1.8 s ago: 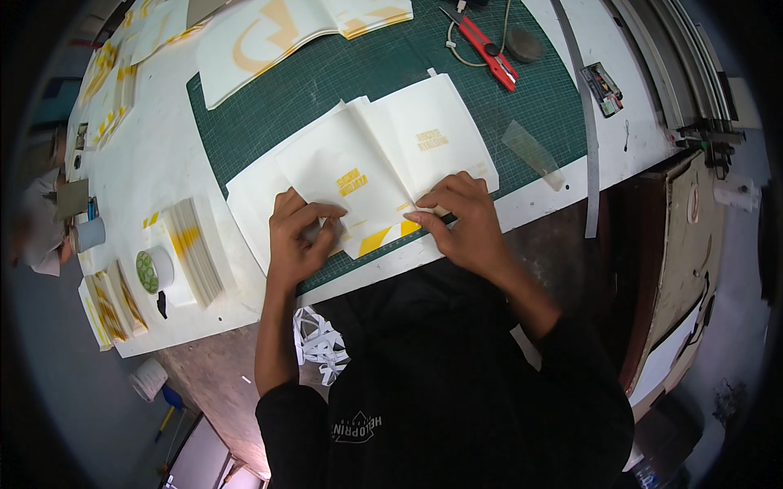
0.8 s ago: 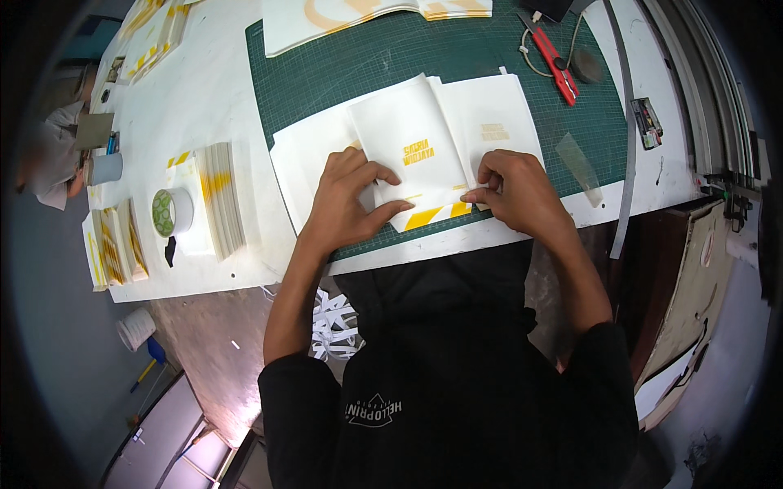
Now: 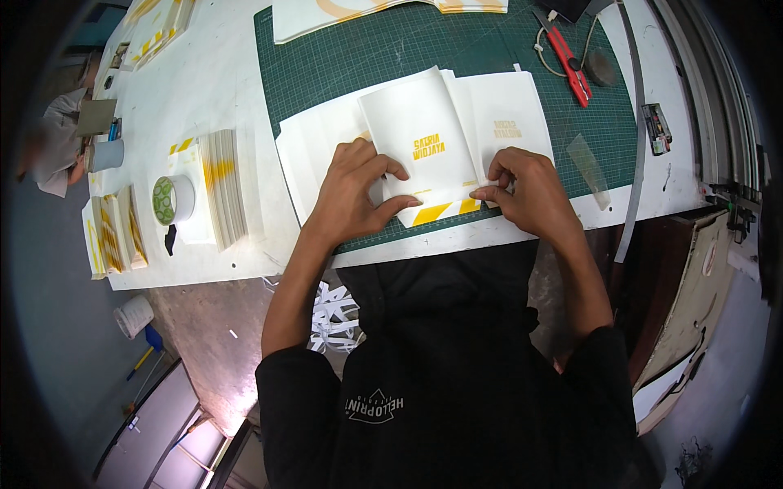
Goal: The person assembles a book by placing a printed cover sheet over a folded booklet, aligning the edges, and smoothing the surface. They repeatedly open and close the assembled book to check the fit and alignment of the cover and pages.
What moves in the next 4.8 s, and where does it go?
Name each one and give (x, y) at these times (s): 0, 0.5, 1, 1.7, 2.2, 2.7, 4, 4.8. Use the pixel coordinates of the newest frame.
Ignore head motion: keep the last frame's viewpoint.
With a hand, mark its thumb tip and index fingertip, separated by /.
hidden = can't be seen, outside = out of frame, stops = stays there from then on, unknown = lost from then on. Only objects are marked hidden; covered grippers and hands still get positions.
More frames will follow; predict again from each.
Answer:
left hand: (414, 205)/(399, 177) (410, 203)/(396, 155) (413, 206)/(392, 136) (415, 206)/(396, 138) (412, 207)/(394, 143) unknown
right hand: (480, 197)/(494, 186) (480, 195)/(496, 183) (473, 193)/(492, 175) (441, 85)/(466, 74) (494, 142)/(500, 136) (476, 203)/(489, 175) (574, 169)/(595, 160) (486, 204)/(492, 194)

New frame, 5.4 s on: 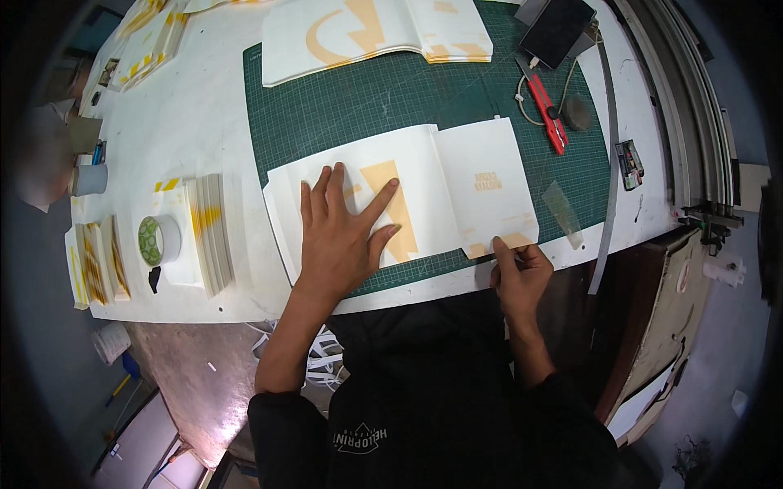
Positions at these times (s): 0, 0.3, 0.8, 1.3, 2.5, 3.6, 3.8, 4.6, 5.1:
left hand: (389, 226)/(388, 183) (389, 225)/(394, 185) (394, 223)/(391, 185) (438, 216)/(435, 171) (435, 214)/(436, 171) (435, 213)/(424, 172) (418, 204)/(403, 175) (384, 202)/(376, 182) (389, 221)/(377, 202)
right hand: (496, 239)/(498, 243) (525, 241)/(554, 235) (460, 188)/(453, 167) (460, 179)/(464, 148) (466, 167)/(470, 130) (507, 203)/(519, 193) (485, 230)/(484, 203) (448, 237)/(449, 210) (453, 247)/(450, 210)

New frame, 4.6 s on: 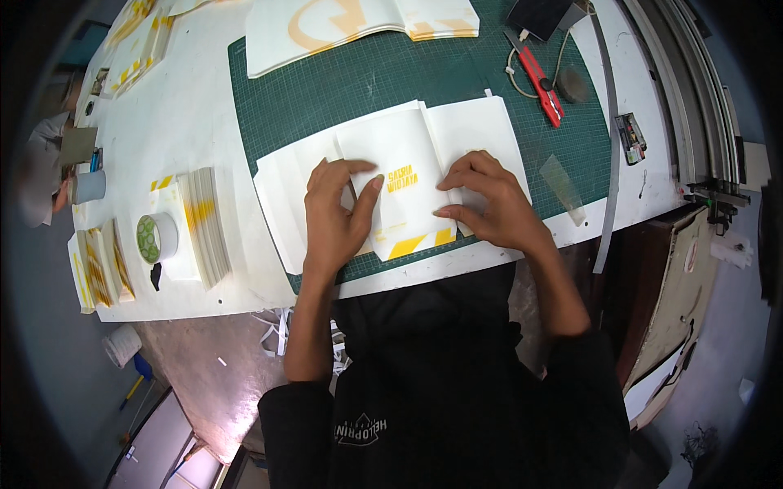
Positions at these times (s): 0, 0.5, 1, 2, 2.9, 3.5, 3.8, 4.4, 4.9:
clear plastic scraper: (562, 187) (562, 187) (562, 187) (562, 187) (551, 186) (429, 130) (431, 84) (430, 163) (559, 180)
left hand: (375, 183)/(366, 164) (382, 203)/(368, 184) (387, 232)/(369, 178) (385, 236)/(378, 167) (386, 236)/(378, 166) (387, 237)/(379, 168) (388, 236)/(378, 168) (390, 234)/(378, 167) (384, 228)/(376, 163)
right hand: (444, 216)/(443, 189) (449, 227)/(444, 188) (450, 222)/(447, 190) (416, 122)/(436, 98) (539, 189)/(554, 176) (442, 133)/(431, 119) (435, 92)/(434, 77) (452, 170)/(439, 163) (558, 180)/(562, 172)

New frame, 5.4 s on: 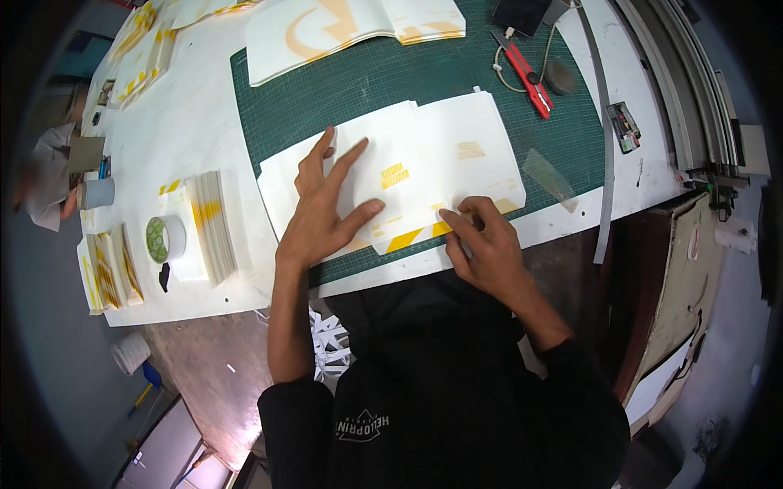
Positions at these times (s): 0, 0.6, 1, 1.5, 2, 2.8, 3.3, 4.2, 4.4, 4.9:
white sheets with yellow print: (388, 178) (390, 176) (390, 176) (402, 169) (422, 131) (337, 63) (312, 79) outside outside outside
left hand: (386, 209)/(363, 147) (352, 204)/(330, 129) (383, 211)/(346, 139) (414, 238)/(399, 167) (353, 217)/(286, 181) (274, 159)/(191, 149) (299, 177)/(201, 166) unknown
right hand: (452, 239)/(446, 214) (476, 217)/(476, 220) (471, 219)/(474, 221) (484, 207)/(478, 178) (512, 218)/(480, 152) (443, 126)/(404, 83) (463, 118)/(425, 79) unknown

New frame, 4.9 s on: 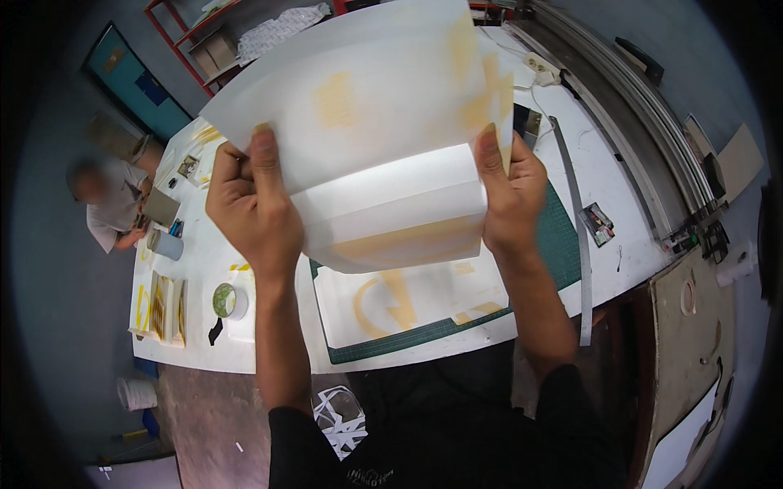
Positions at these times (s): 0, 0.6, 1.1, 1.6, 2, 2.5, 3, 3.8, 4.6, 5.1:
white sheets with yellow print: (379, 167) (411, 223) (372, 118) (384, 156) (388, 166) stops
left hand: (262, 128)/(273, 137) (375, 194)/(344, 170) (268, 256)/(257, 234) (372, 280)/(354, 253) (396, 305)/(386, 284) (412, 335)/(414, 314) (410, 332)/(412, 316) (439, 329)/(442, 308) (427, 327)/(422, 304) (406, 319)/(404, 299)
right hand: (483, 125)/(462, 142) (449, 214)/(448, 191) (434, 123)/(440, 115) (420, 175)/(436, 168) (446, 189)/(466, 179) (477, 246)/(471, 224) stops

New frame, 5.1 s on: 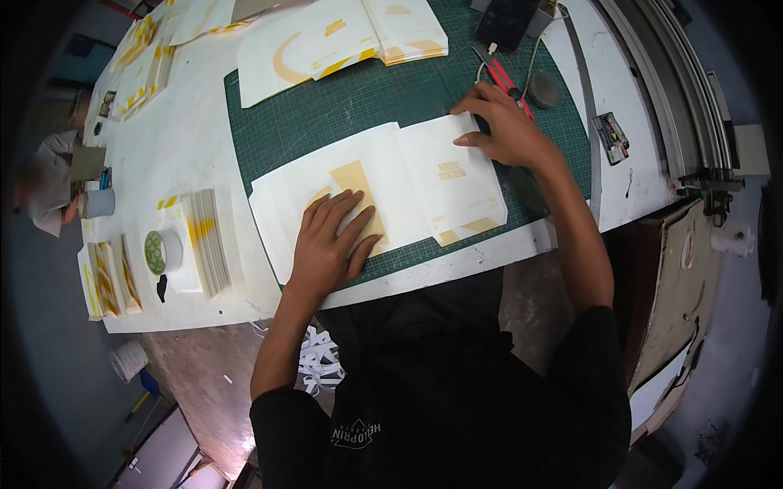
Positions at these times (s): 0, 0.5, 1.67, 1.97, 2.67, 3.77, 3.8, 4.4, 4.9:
right hand: (463, 142)/(458, 112) (463, 137)/(459, 109) (482, 172)/(486, 152) (481, 177)/(483, 155) (474, 179)/(481, 155) (483, 161)/(483, 177) (482, 161)/(483, 176) (483, 162)/(483, 172) (484, 164)/(459, 171)

